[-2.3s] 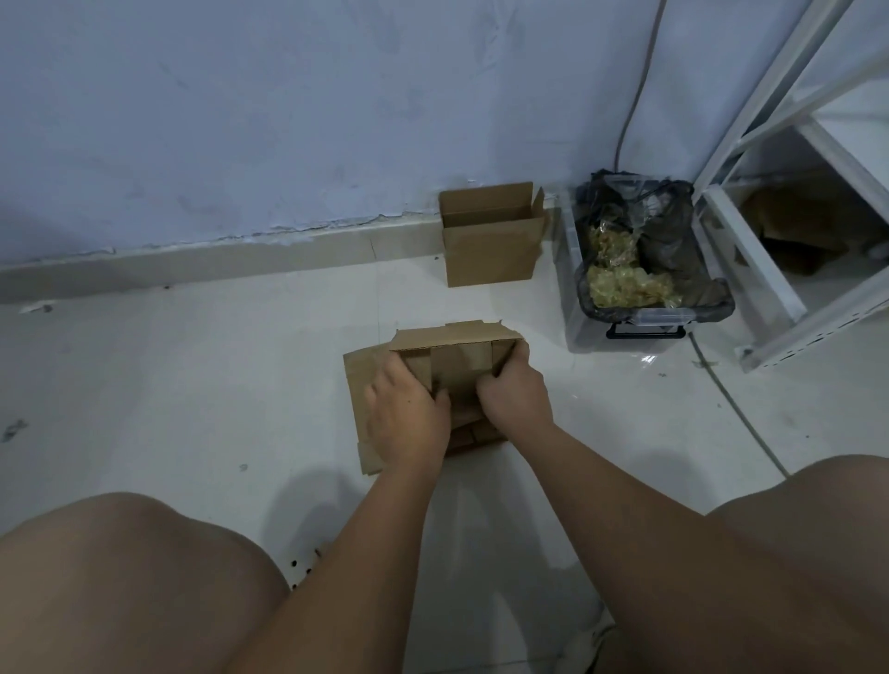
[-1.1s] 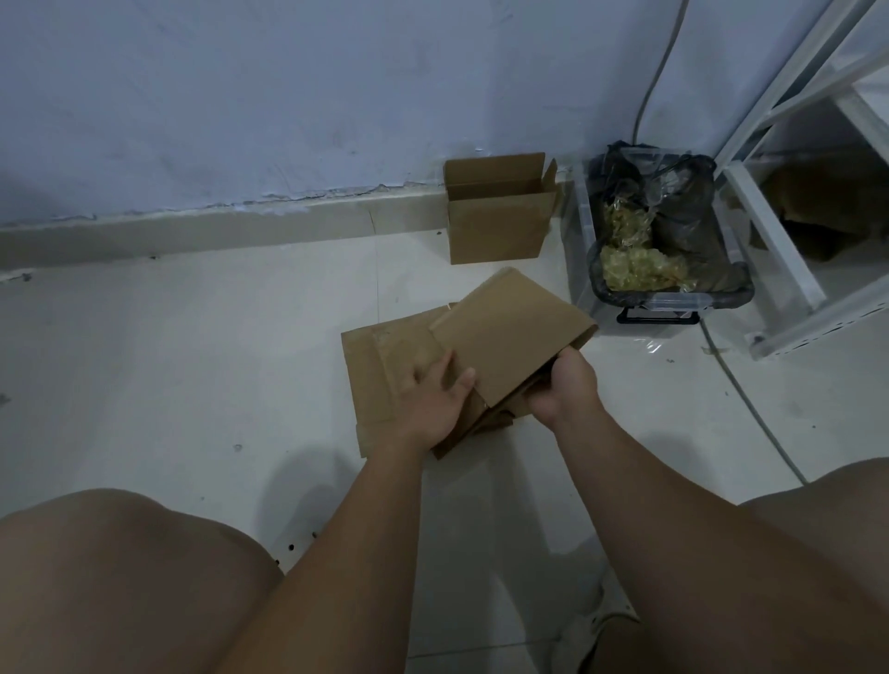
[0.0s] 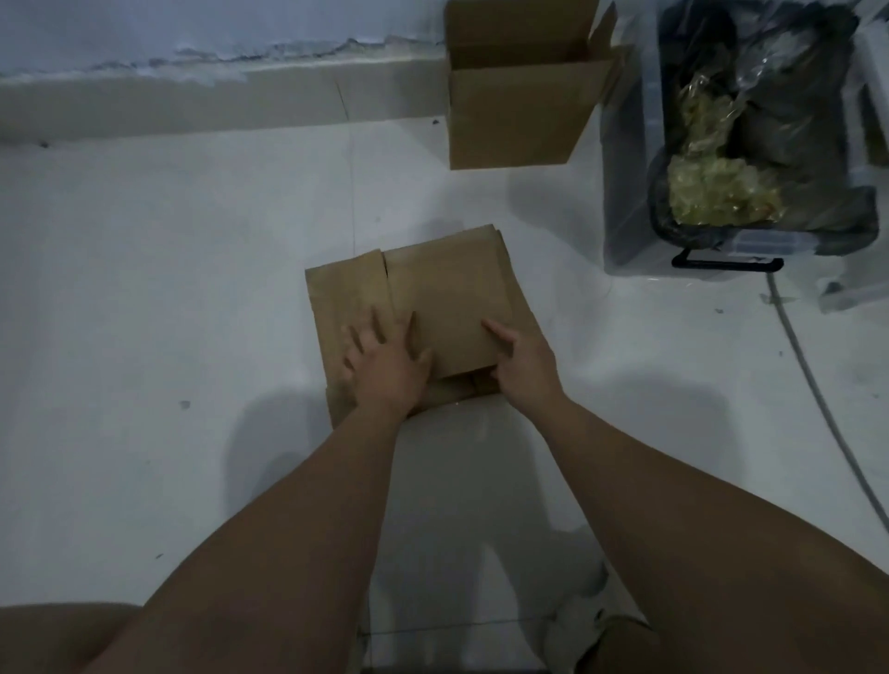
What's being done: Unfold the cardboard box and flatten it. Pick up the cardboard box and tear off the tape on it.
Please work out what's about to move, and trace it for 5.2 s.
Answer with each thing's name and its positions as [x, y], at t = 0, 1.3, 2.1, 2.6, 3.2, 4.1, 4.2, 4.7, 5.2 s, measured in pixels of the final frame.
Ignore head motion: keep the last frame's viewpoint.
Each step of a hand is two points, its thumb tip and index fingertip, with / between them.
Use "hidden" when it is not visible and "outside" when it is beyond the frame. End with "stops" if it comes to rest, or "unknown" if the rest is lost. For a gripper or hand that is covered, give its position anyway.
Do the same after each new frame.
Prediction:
small brown cardboard box: [433, 311] [430, 301] [447, 356] [447, 356] [447, 356] hidden hidden hidden hidden
taped brown cardboard box: [525, 90] [521, 71] [473, 102] [489, 225] [422, 307] [434, 315] [432, 315] [431, 320] [425, 322]
strip of clear packing tape: hidden hidden [425, 57] [395, 163] [416, 282] [433, 300] stops
left hand: [428, 348]/[404, 305] [422, 352]/[430, 313] [349, 230]/[403, 246] [332, 275]/[344, 275] [355, 286]/[311, 286] [359, 281]/[336, 306] [355, 285]/[341, 309] [355, 287]/[329, 319] [355, 297]/[340, 313]
right hand: [507, 359]/[486, 314] [489, 151]/[488, 125] [656, 83]/[604, 162] [634, 255]/[609, 284] [539, 280]/[523, 284] [504, 305]/[508, 309] stops

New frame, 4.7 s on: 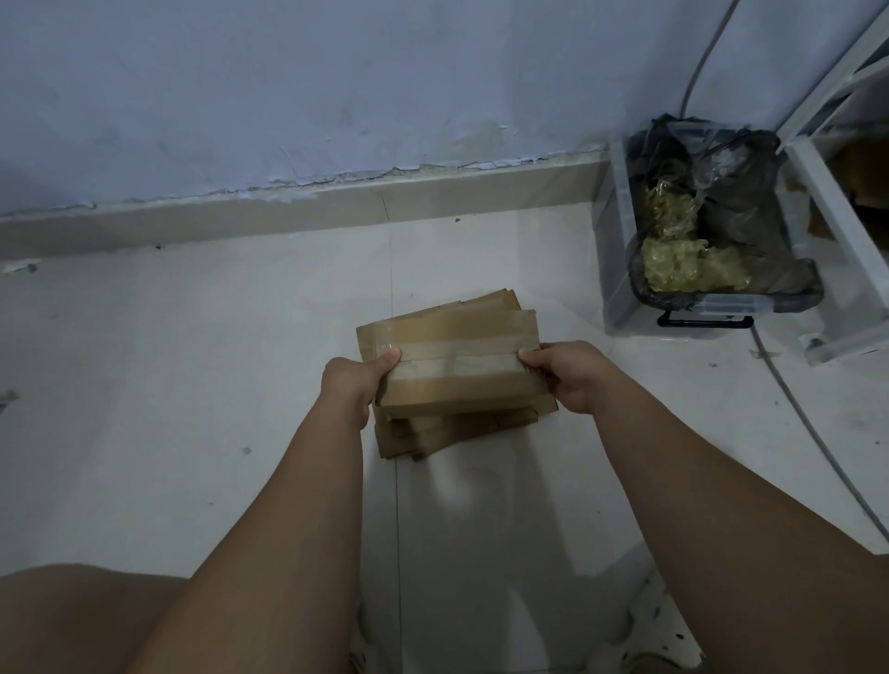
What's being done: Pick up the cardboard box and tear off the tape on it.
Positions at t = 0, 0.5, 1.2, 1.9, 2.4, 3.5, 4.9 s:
left hand: [399, 343]/[377, 370] [399, 351]/[386, 365] [394, 346]/[371, 373] [396, 355]/[380, 370] [395, 350]/[372, 375] [398, 352]/[391, 368] [375, 347]/[389, 345]
right hand: [514, 358]/[514, 357] [512, 357]/[516, 362] [510, 353]/[513, 345] [509, 355]/[514, 358] [510, 357]/[516, 353] [516, 355]/[532, 314] [458, 383]/[467, 323]

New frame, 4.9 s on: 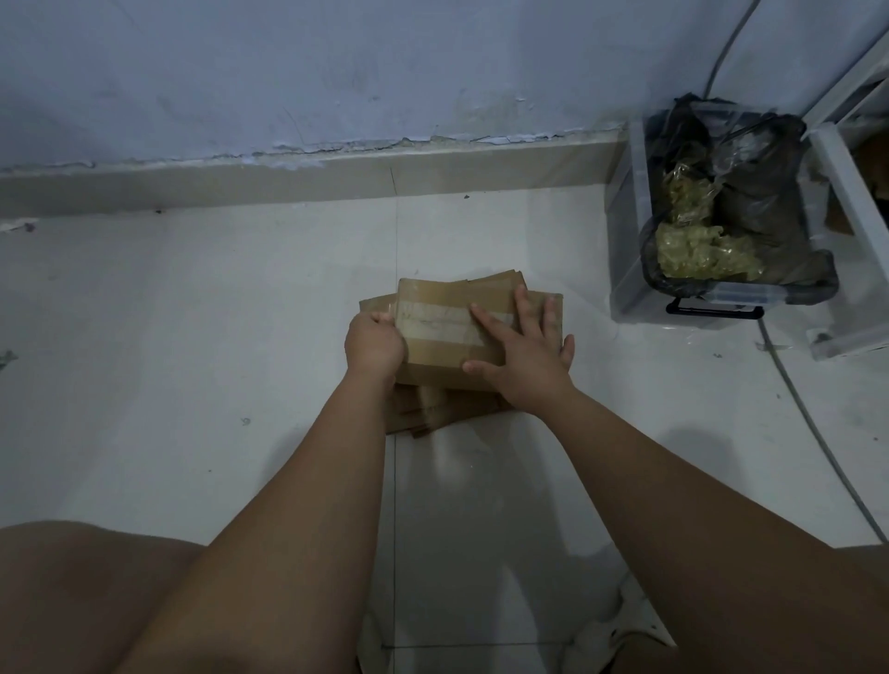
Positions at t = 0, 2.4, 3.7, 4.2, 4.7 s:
strip of clear packing tape: [458, 325] [478, 299] [598, 356] [572, 334] [554, 361]
left hand: [380, 321]/[394, 320] [457, 289]/[443, 229] [491, 365]/[482, 322] stops
right hand: [463, 361]/[475, 301] [482, 360]/[502, 356] [607, 351]/[590, 348] [544, 346]/[543, 325] [543, 347]/[544, 371]

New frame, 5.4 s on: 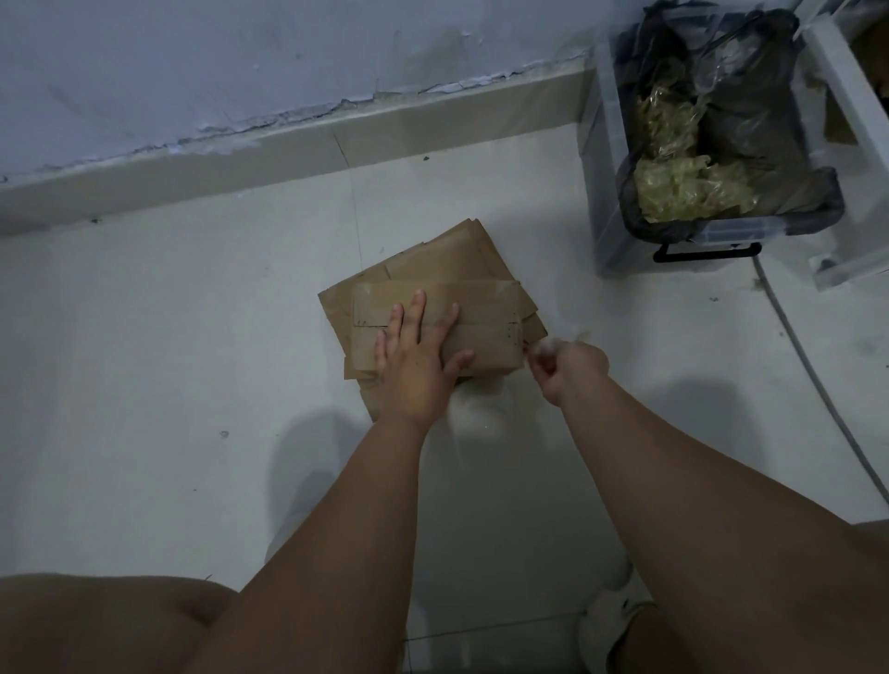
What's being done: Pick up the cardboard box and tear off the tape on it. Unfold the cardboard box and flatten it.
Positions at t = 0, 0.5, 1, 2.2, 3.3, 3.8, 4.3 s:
strip of clear packing tape: [553, 346] [540, 305] [510, 268] hidden [689, 169] hidden hidden
left hand: [468, 346]/[453, 303] [466, 342]/[451, 298] [468, 342]/[453, 299] [471, 337]/[454, 295] [471, 332]/[452, 288] [471, 324]/[441, 279] [368, 309]/[351, 287]
right hand: [547, 355]/[544, 340] [555, 289]/[541, 322] [502, 279]/[490, 291] [559, 272]/[523, 247] [704, 181]/[703, 162] [543, 247]/[533, 241] [524, 301]/[506, 286]

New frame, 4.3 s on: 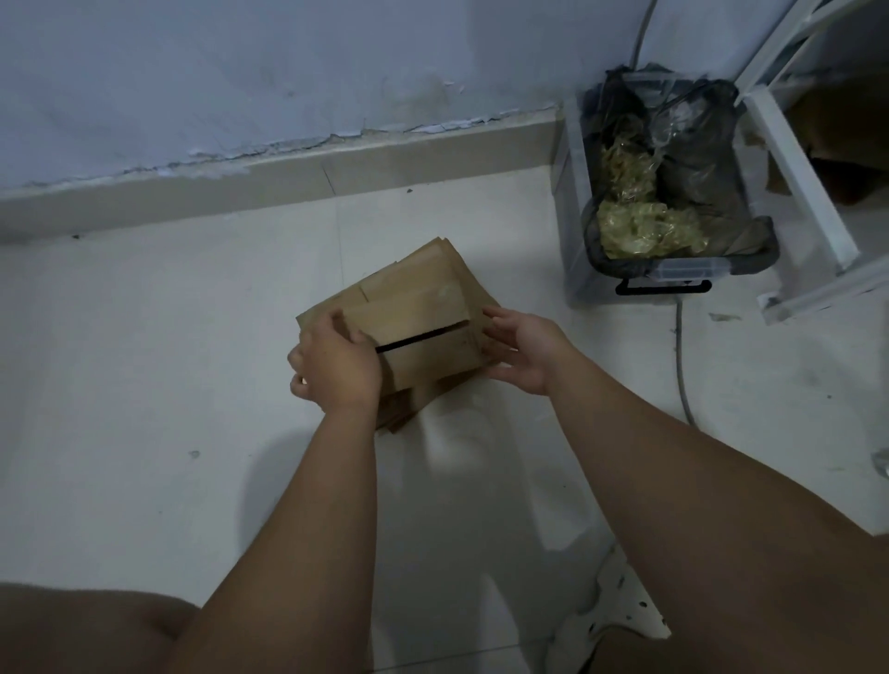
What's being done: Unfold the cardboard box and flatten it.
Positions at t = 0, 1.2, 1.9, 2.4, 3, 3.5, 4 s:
taped brown cardboard box: [406, 343] [434, 338] [427, 341] [426, 295] [458, 277] [401, 314] [408, 309]
left hand: [347, 331]/[331, 310] [389, 387]/[350, 318] [373, 394]/[312, 349] [318, 370]/[313, 308] [360, 342]/[329, 323] [321, 386]/[319, 378] [334, 358]/[321, 354]
right hand: [495, 328]/[480, 313] [481, 303]/[513, 315] [479, 351]/[520, 341] [527, 307]/[522, 269] [552, 287]/[543, 258] [533, 296]/[549, 273] [518, 345]/[507, 304]

